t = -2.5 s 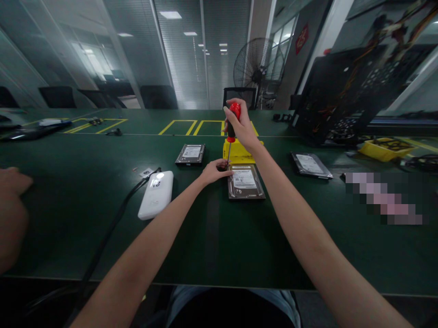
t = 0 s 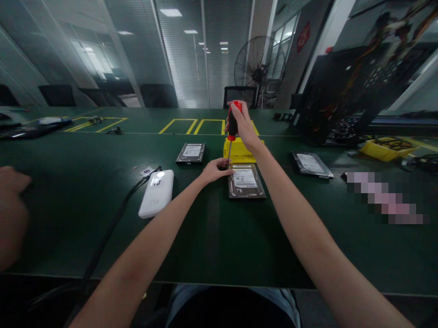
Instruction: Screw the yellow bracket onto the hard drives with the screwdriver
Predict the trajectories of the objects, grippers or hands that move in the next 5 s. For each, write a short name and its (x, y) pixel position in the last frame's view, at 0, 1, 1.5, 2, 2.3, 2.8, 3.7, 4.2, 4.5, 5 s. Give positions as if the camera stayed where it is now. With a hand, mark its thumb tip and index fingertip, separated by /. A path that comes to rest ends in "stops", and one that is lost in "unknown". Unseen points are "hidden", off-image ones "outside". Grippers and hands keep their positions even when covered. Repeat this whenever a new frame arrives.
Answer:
right hand: (200, 107)/(197, 108) (192, 113)/(198, 114) (198, 106)/(196, 112) (194, 112)/(200, 113) (201, 106)/(197, 108) (196, 107)/(201, 111) (199, 104)/(196, 113) (197, 107)/(193, 109) (207, 102)/(193, 112) (194, 109)/(196, 115)

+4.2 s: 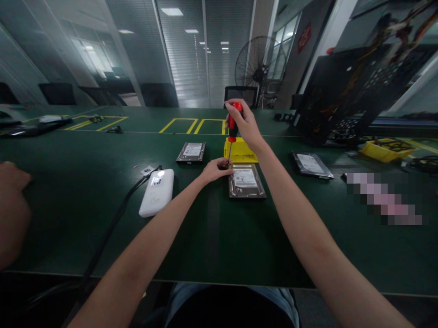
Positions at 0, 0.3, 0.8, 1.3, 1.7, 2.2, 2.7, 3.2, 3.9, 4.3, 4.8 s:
right hand: (198, 106)/(194, 108) (209, 102)/(194, 111) (195, 109)/(198, 115) (190, 113)/(201, 114) (196, 109)/(196, 114) (202, 104)/(192, 111) (195, 108)/(197, 115) (193, 111)/(199, 113) (196, 107)/(195, 114) (193, 111)/(198, 114) (199, 107)/(196, 112)

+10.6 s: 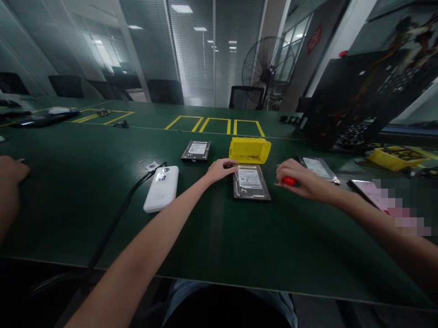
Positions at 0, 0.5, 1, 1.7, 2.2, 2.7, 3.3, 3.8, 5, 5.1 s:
red and black screwdriver: (289, 180) (297, 187) (308, 191) (309, 184) stops
right hand: (250, 187)/(247, 186) (265, 204)/(260, 207) (268, 198)/(261, 193) (233, 164)/(228, 163) (218, 160)/(217, 159) unknown

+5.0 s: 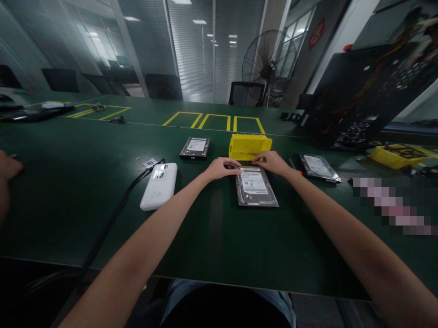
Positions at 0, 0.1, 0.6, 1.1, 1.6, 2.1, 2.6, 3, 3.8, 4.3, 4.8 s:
left hand: (208, 174)/(208, 168) (207, 174)/(207, 168) (207, 174)/(208, 169) (207, 174)/(208, 168) (207, 174)/(207, 168) (207, 174)/(207, 168) (207, 174)/(207, 168) (205, 169)/(207, 168) (203, 166)/(206, 167) stops
right hand: (222, 164)/(220, 164) (225, 163)/(222, 163) (231, 168)/(229, 167) (231, 169)/(226, 168) (232, 168)/(227, 167) (232, 169)/(227, 167) (232, 170)/(226, 167) (234, 167)/(227, 166) stops

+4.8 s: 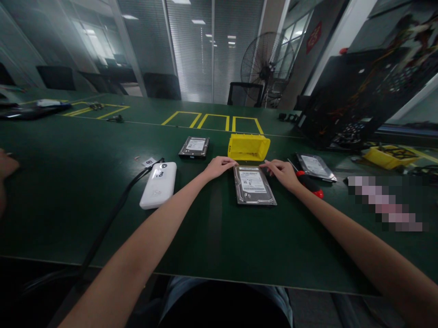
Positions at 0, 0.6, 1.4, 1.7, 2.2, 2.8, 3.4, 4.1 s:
red and black screwdriver: (308, 182) (308, 182) (319, 137) (326, 108) (293, 125) (284, 129) (281, 129) (277, 130)
right hand: (233, 164)/(227, 168) (252, 165)/(255, 159) unknown

